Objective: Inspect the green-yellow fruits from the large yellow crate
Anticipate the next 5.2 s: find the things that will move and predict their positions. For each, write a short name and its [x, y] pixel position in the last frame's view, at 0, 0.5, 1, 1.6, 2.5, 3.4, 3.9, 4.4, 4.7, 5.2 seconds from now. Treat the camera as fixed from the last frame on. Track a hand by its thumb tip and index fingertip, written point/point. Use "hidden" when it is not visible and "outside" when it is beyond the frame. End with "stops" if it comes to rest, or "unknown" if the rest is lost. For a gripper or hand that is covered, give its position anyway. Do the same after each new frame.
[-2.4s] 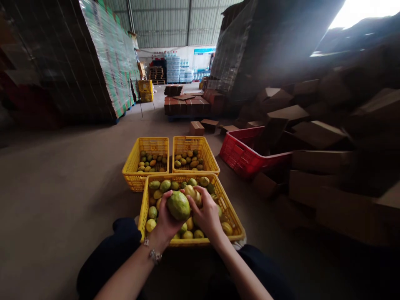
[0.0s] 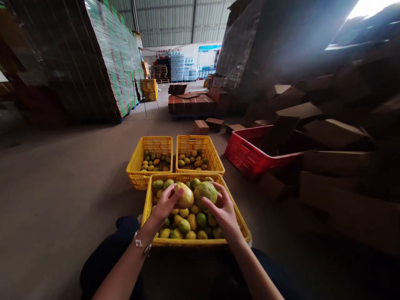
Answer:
large green lemon: [206, 195] [197, 204] [201, 192] [201, 200] [204, 202] [207, 201] [209, 200] [211, 200] [207, 202] [200, 208]
yellow lemon: [183, 195] [181, 193] [179, 191] [173, 194] [170, 197] [179, 188] [176, 190] [173, 193] [172, 194] [168, 202]
right hand: [200, 197]/[206, 185] [197, 189]/[190, 198] [204, 188]/[202, 188] [204, 186]/[200, 189] [207, 187]/[201, 192] [210, 188]/[205, 188] unknown

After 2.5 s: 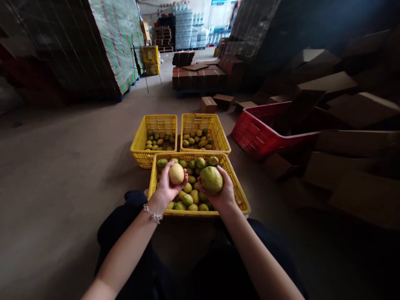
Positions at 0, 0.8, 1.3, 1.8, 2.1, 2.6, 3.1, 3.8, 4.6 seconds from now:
large green lemon: [211, 179] [214, 178] [216, 178] [218, 177] [214, 179] [207, 184] [202, 185] [204, 186] [202, 193]
yellow lemon: [176, 174] [186, 166] [183, 168] [180, 171] [178, 172] [175, 179] [175, 180] [176, 184] [181, 192]
left hand: [175, 161]/[179, 165] [187, 154]/[188, 155] unknown

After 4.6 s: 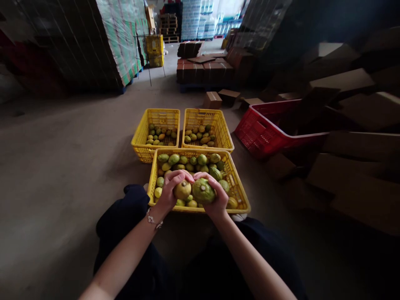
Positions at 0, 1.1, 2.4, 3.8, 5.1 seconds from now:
large green lemon: [204, 191] [204, 192] [202, 187] [203, 176] [209, 172]
yellow lemon: [182, 189] [183, 190] [182, 183] [185, 173] [185, 167]
left hand: [184, 174]/[191, 183] [187, 179]/[191, 185] [181, 168]/[182, 173] [182, 168]/[185, 164] [192, 174]/[185, 159]
right hand: [208, 179]/[198, 181] [209, 180]/[197, 183] [205, 173]/[198, 177] [202, 169]/[204, 169] [199, 175]/[217, 161]

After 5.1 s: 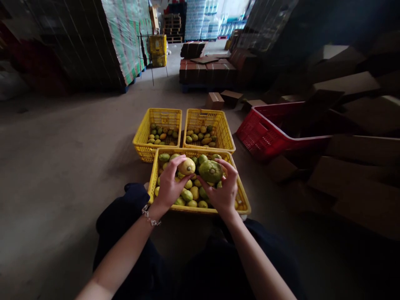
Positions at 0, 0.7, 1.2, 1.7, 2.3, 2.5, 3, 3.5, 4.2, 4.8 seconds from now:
large green lemon: [211, 172] [210, 173] [209, 173] [209, 174] [208, 175] [208, 173] [206, 175] [199, 173] [193, 173] [197, 174]
yellow lemon: [187, 167] [191, 170] [190, 170] [184, 168] [189, 172] [188, 171] [188, 171] [183, 166] [177, 164] [180, 168]
left hand: [194, 174]/[187, 159] [191, 175]/[193, 164] [190, 174]/[193, 166] [187, 165]/[184, 165] [187, 168]/[188, 169] [185, 165]/[186, 167] [183, 165]/[185, 167] [189, 168]/[186, 165] [178, 159]/[180, 160] [181, 161]/[181, 166]
right hand: [200, 174]/[218, 161] [201, 176]/[214, 165] [201, 176]/[212, 165] [207, 168]/[211, 166] [209, 166]/[207, 168] [211, 167]/[208, 164] [210, 170]/[211, 172] [206, 171]/[204, 173] [203, 171]/[200, 168] [205, 171]/[203, 170]

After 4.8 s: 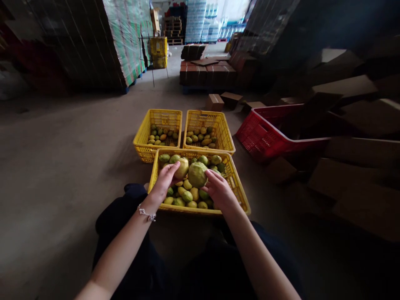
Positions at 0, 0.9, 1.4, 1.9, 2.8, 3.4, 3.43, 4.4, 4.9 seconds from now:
large green lemon: [198, 174] [198, 175] [199, 175] [200, 178] [206, 179] [208, 180] [209, 180] [211, 183] [208, 182]
yellow lemon: [181, 168] [180, 169] [181, 171] [182, 175] [178, 176] stops
left hand: [182, 161]/[181, 167] [184, 163]/[185, 165] [179, 162]/[183, 166] [177, 165]/[182, 166] [175, 164]/[185, 166] [171, 166]/[176, 165] [171, 167]/[176, 165] [171, 164]/[173, 165] [171, 163]/[173, 165]
right hand: [205, 171]/[203, 171] [199, 174]/[195, 172] [206, 170]/[200, 173] [204, 168]/[197, 172] [210, 168]/[205, 170] [209, 169]/[206, 170] [210, 169]/[206, 170] [214, 171]/[210, 171] [211, 170]/[208, 172]

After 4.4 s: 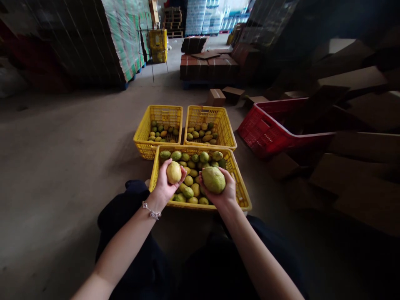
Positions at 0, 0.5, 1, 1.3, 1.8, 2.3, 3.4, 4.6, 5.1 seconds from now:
large green lemon: [213, 179] [210, 179] [211, 179] [210, 179] [210, 179] [208, 181] [210, 185] [205, 193] [202, 180]
yellow lemon: [174, 172] [176, 172] [182, 173] [184, 172] [183, 172] [180, 174] [182, 179] [186, 188] [185, 175]
left hand: [172, 160]/[175, 161] [172, 159]/[175, 161] [175, 163]/[181, 164] [180, 166]/[182, 163] [183, 159]/[184, 163] [174, 163]/[182, 162] [180, 161]/[189, 173] [184, 174]/[189, 183] [177, 163]/[190, 163]
right hand: [216, 167]/[211, 167] [213, 166]/[210, 168] [215, 169]/[213, 169] [214, 168]/[211, 169] [212, 170]/[204, 171] [209, 169]/[205, 171] [220, 171]/[207, 173] [200, 190]/[197, 182] [206, 170]/[202, 166]

